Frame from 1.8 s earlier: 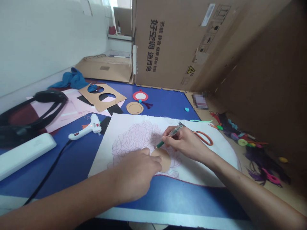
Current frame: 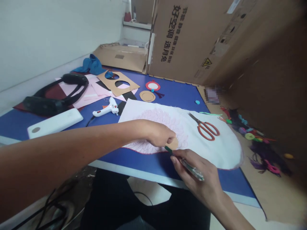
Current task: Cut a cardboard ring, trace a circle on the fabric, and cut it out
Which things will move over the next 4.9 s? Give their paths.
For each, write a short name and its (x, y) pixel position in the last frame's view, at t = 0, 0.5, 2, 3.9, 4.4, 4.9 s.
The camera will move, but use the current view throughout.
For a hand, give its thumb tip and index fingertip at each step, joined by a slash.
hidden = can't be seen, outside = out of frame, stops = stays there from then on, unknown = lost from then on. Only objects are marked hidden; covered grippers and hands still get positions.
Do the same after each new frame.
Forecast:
green pen: (185, 164) (181, 161) (189, 140) (198, 104) (194, 100) (194, 100)
small cardboard disc: (171, 143) (171, 143) (173, 138) (190, 100) stops
left hand: (160, 142)/(167, 147) (160, 145)/(168, 148) (142, 150)/(156, 149) (157, 111)/(164, 110) (159, 114)/(165, 113) (152, 144)/(154, 145)
right hand: (175, 161)/(171, 158) (172, 158)/(169, 154) (191, 143)/(181, 139) (204, 106)/(196, 101) (204, 120)/(201, 114) (202, 127)/(201, 119)

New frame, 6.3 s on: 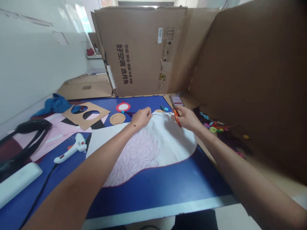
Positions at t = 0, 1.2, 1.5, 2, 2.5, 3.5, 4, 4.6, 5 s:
white fabric with pink flower print: (145, 144) (134, 142) (135, 141) (135, 140) (133, 142) (131, 146) (133, 149) (139, 144) (131, 143)
red-handled scissors: (176, 114) (159, 145) (161, 143) (180, 166) (171, 180) (168, 189) (169, 179) (169, 168) (173, 161)
left hand: (150, 115)/(150, 117) (152, 176)/(153, 179) (141, 159)/(144, 162) (144, 158)/(145, 162) (145, 158)/(147, 163) (148, 167)/(149, 171) (147, 138)/(147, 133) (148, 105)/(148, 105) (152, 132)/(150, 131)
right hand: (172, 117)/(172, 114) (163, 148)/(156, 146) (164, 147)/(158, 144) (167, 159)/(165, 164) (164, 166)/(159, 180) (161, 173)/(156, 195) unknown

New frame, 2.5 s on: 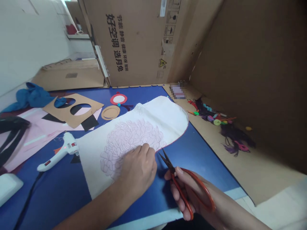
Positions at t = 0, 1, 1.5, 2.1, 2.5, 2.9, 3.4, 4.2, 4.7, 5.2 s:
white fabric with pink flower print: (134, 139) (133, 145) (135, 148) (138, 138) (132, 141) (131, 139) stops
red-handled scissors: (181, 180) (178, 188) (178, 178) (179, 166) (183, 158) (184, 166) (178, 162) (176, 158) stops
left hand: (150, 156)/(152, 162) (154, 167)/(157, 173) (151, 134)/(151, 129) (147, 96)/(146, 96) (155, 127)/(152, 126) (155, 149)/(155, 152) (154, 149)/(157, 153) (155, 149)/(158, 155) stops
right hand: (176, 167)/(168, 181) (171, 173)/(166, 197) unknown

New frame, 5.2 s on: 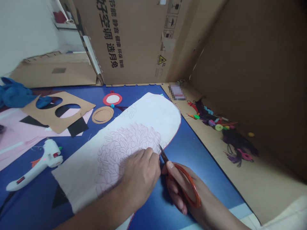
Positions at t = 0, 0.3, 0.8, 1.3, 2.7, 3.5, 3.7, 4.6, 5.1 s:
white fabric with pink flower print: (125, 146) (124, 146) (124, 146) (124, 146) (130, 157) (133, 148) (135, 145) (137, 137) (139, 137)
red-handled scissors: (177, 174) (177, 174) (177, 173) (179, 175) (184, 185) (185, 197) (178, 190) (173, 186) (177, 182)
left hand: (153, 160)/(156, 169) (152, 160)/(156, 169) (153, 160)/(156, 170) (154, 160)/(156, 170) (160, 179)/(175, 175) (147, 147)/(160, 151) (145, 142)/(156, 146) (139, 135)/(158, 139) (141, 137)/(162, 148)
right hand: (170, 162)/(172, 188) (169, 162)/(171, 186) (169, 161)/(168, 179) (172, 162)/(168, 180) (176, 172)/(171, 191) (180, 186)/(171, 204) (170, 181)/(164, 198) (161, 173)/(157, 188) (164, 170)/(158, 184)

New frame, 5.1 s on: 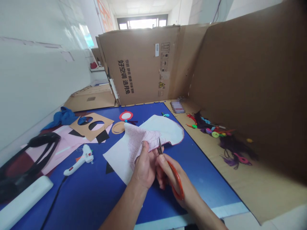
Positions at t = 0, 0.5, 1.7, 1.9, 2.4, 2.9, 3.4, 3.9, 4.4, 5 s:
left hand: (146, 139)/(161, 148) (147, 140)/(162, 147) (146, 141)/(167, 149) (147, 139)/(163, 144) (145, 139)/(164, 145) (145, 139)/(162, 143) (145, 139)/(162, 143) (145, 139)/(160, 140) (148, 140)/(164, 144) (146, 140)/(163, 144)

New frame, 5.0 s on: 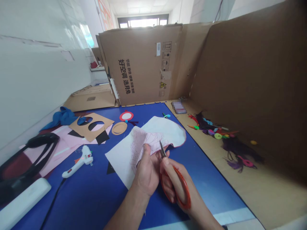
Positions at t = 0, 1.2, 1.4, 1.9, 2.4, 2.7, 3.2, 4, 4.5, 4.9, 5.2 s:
white fabric with pink flower print: (146, 141) (142, 141) (136, 134) (136, 142) (137, 138) (136, 135) (135, 135) (134, 131) stops
red-handled scissors: (172, 172) (179, 132) (174, 122) (171, 129) (171, 128) (169, 129) (170, 129) (153, 153) (152, 155) (154, 153) (154, 152)
left hand: (147, 141)/(164, 146) (139, 144)/(146, 137) (123, 141)/(128, 133) (149, 156)/(144, 147) (141, 132)/(145, 128) (138, 133)/(141, 126) (137, 132)/(142, 126) (132, 127)/(140, 124) (130, 128)/(138, 124) (134, 128)/(144, 129) (136, 129)/(147, 132)
right hand: (163, 158)/(161, 173) (165, 128)/(174, 128) (162, 120)/(171, 119) (159, 128)/(165, 126) (161, 126)/(166, 125) (158, 128)/(164, 127) (159, 126)/(164, 127) (141, 147)/(147, 157) (139, 149)/(147, 159) (142, 145)/(146, 155) (143, 143)/(147, 155)

